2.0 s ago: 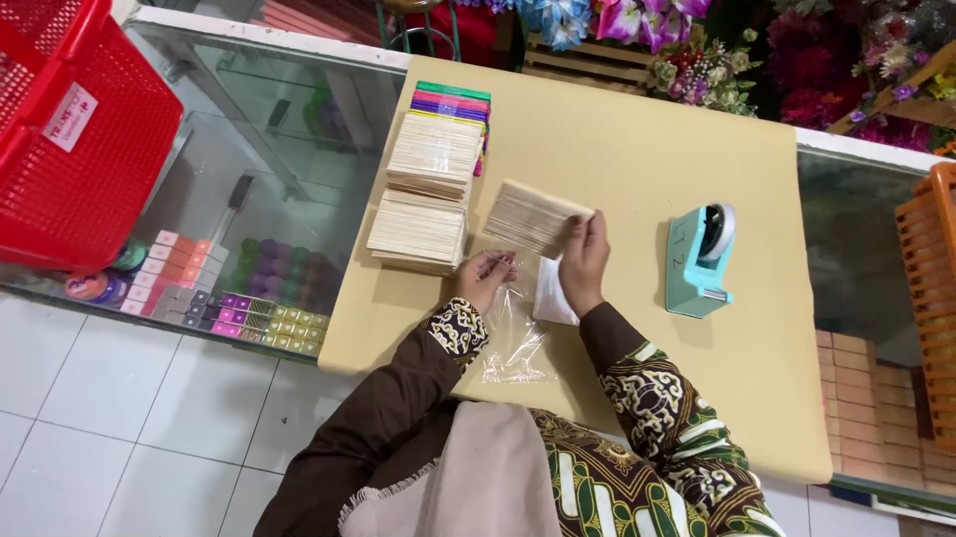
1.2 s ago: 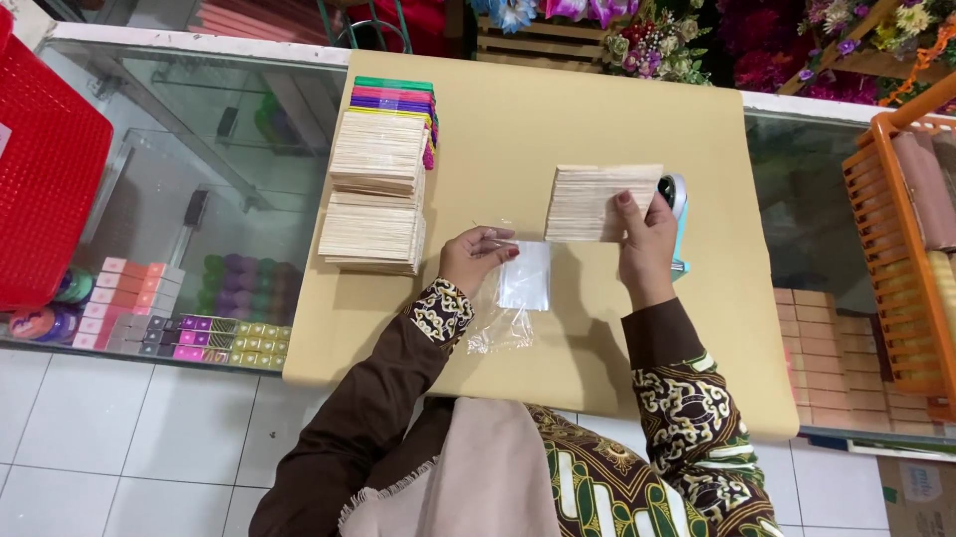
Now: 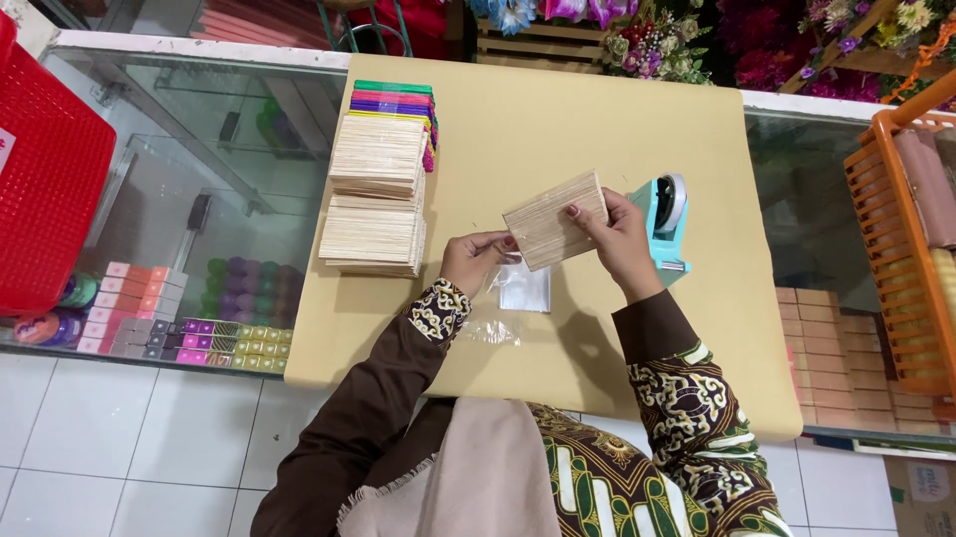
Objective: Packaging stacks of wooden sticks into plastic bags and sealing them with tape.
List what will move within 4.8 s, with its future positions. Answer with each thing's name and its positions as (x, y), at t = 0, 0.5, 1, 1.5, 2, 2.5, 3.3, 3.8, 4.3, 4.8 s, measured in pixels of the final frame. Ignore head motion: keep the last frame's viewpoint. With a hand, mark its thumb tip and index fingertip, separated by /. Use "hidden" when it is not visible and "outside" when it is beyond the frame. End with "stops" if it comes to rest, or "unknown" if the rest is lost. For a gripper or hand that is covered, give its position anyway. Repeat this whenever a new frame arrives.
bundle of plain wooden sticks: (556, 221) (561, 225) (562, 226) (562, 231) (562, 227) (558, 229) (543, 241) (541, 251) (534, 255) (521, 267)
clear plastic bag: (499, 288) (503, 282) (504, 280) (509, 281) (511, 280) (511, 280) (501, 311) (509, 309) (508, 299) (516, 280)
left hand: (513, 241)/(515, 236) (508, 232)/(512, 229) (505, 228)/(512, 226) (500, 224)/(512, 221) (502, 230)/(509, 221) (503, 232)/(510, 225) (547, 266)/(533, 261) (545, 255)/(536, 223) (532, 254)/(526, 242) (529, 227)/(520, 216)
right hand: (564, 207)/(570, 202) (567, 213)/(574, 206) (569, 217)/(576, 209) (574, 223)/(580, 211) (575, 216)/(580, 209) (569, 222)/(576, 215) (546, 234)/(548, 207) (539, 239)/(538, 208) (543, 228)/(550, 197) (545, 240)/(546, 228)

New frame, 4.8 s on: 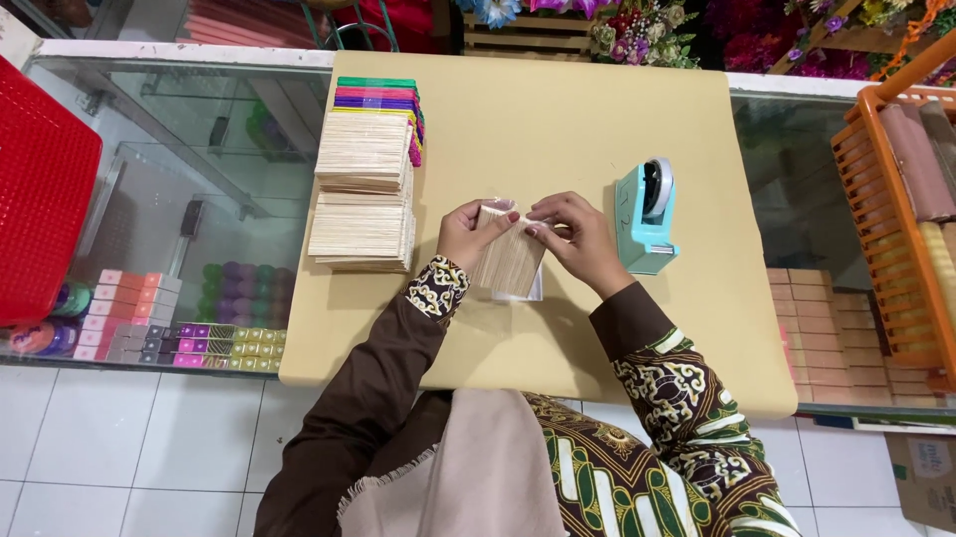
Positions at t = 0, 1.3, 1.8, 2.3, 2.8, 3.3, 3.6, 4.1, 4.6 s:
bundle of plain wooden sticks: (509, 255) (550, 217) (539, 242) (544, 246) (555, 252) (551, 249) (553, 244) stops
clear plastic bag: (505, 268) (553, 214) (540, 258) (545, 254) (556, 257) (551, 252) (553, 246) (557, 244) (556, 252)
whitish stack of plastic bags: (521, 291) (521, 291) (517, 269) (521, 274) (495, 258) (486, 249) stops
left hand: (515, 215)/(507, 205) (528, 199)/(525, 190) (519, 303)/(521, 285) (527, 305)/(515, 225) (494, 295)/(484, 219) (529, 276)/(528, 271) (529, 263)/(527, 249) (526, 252)/(523, 224) (535, 305)/(534, 286)
right hand: (532, 226)/(532, 214) (591, 213)/(593, 201) (564, 319)/(565, 295) (585, 291)/(579, 288) (591, 290)/(590, 283) (590, 279)/(586, 274) (590, 254)/(586, 251) (595, 249)/(601, 239) (575, 308)/(580, 287)

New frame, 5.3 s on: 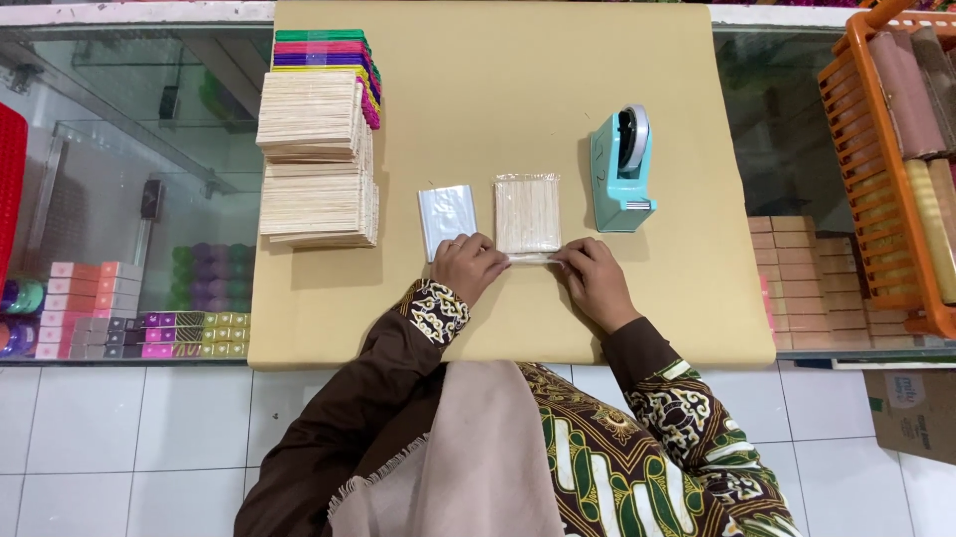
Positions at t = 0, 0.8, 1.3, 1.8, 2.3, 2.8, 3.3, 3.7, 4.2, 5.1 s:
bundle of plain wooden sticks: (527, 215) (536, 207) (539, 203) (535, 203) (532, 203) (534, 201) (536, 202) (536, 198) (537, 190) (542, 183)
clear plastic bag: (527, 219) (536, 210) (539, 206) (535, 206) (532, 206) (533, 204) (534, 205) (535, 201) (535, 193) (540, 187)
left hand: (507, 262)/(498, 257) (539, 275)/(538, 248) (546, 273)/(537, 238) (546, 276)/(535, 240) (545, 275)/(534, 242) (545, 274)/(534, 241) (546, 275)/(534, 243) (545, 275)/(534, 243) (546, 273)/(535, 236) (524, 236)/(526, 204)
right hand: (562, 265)/(555, 259) (570, 231)/(564, 229) (560, 227)/(561, 223) (553, 229)/(553, 229) (554, 226)/(551, 226) (548, 229)/(549, 229) (545, 227)/(547, 225) (544, 229)/(548, 227) (534, 222)/(547, 222) (543, 220)/(529, 187)

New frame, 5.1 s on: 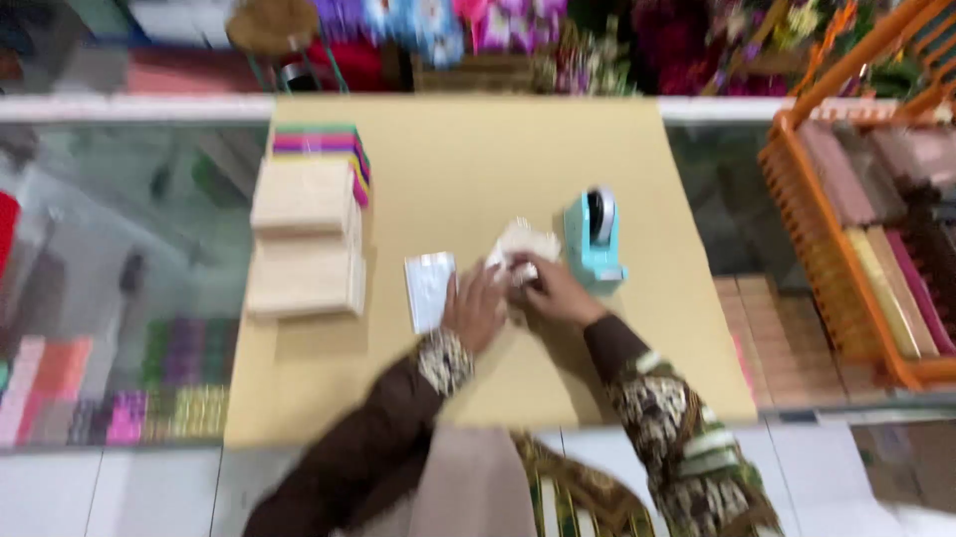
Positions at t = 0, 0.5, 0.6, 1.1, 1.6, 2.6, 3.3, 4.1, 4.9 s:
left hand: (506, 304)/(507, 274) (517, 301)/(510, 295) (518, 301)/(510, 293) (522, 302)/(508, 292) (515, 319)/(509, 300) (515, 319)/(507, 298) (518, 325)/(508, 296) stops
right hand: (524, 289)/(509, 259) (530, 303)/(517, 250) (529, 310)/(518, 270) (522, 295)/(522, 291) (517, 293)/(520, 290) (517, 286)/(518, 283) (509, 276)/(499, 251) (505, 272)/(505, 268) (505, 277)/(509, 270)

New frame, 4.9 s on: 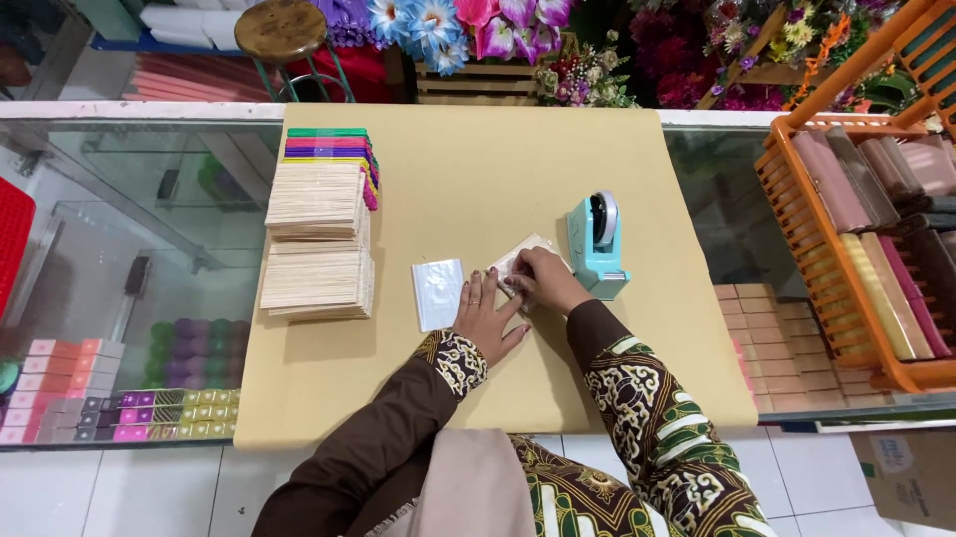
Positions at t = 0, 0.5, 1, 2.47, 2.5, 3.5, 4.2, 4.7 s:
bundle of plain wooden sticks: (527, 267) (524, 266) (526, 268) (523, 266) (524, 267) (513, 280) stops
left hand: (530, 326)/(518, 299) (532, 333)/(521, 297) (536, 338)/(529, 293) (533, 343)/(517, 292) (533, 342)/(517, 291) (504, 299)/(497, 282) (504, 297)/(504, 280) (504, 299)/(506, 279)
right hand: (512, 279)/(516, 271) (517, 270)/(517, 262) (539, 281)/(542, 285) (526, 280)/(538, 244) (526, 280)/(540, 240) (516, 296)/(510, 273) (510, 298)/(499, 268) (511, 300)/(503, 266)

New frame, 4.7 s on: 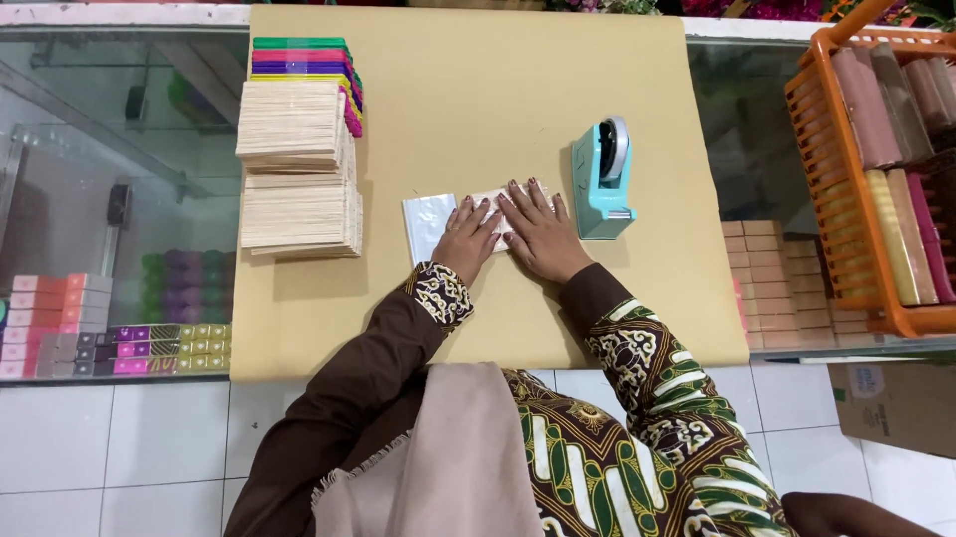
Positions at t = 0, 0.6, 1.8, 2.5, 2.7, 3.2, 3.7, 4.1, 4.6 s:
right hand: (506, 236)/(498, 200) (588, 195)/(587, 182) (628, 226)/(626, 228) (543, 247)/(542, 247) (514, 222)/(516, 216) (508, 214)/(514, 216) (506, 218)/(529, 186) (512, 239)/(540, 200) (645, 206)/(644, 204)

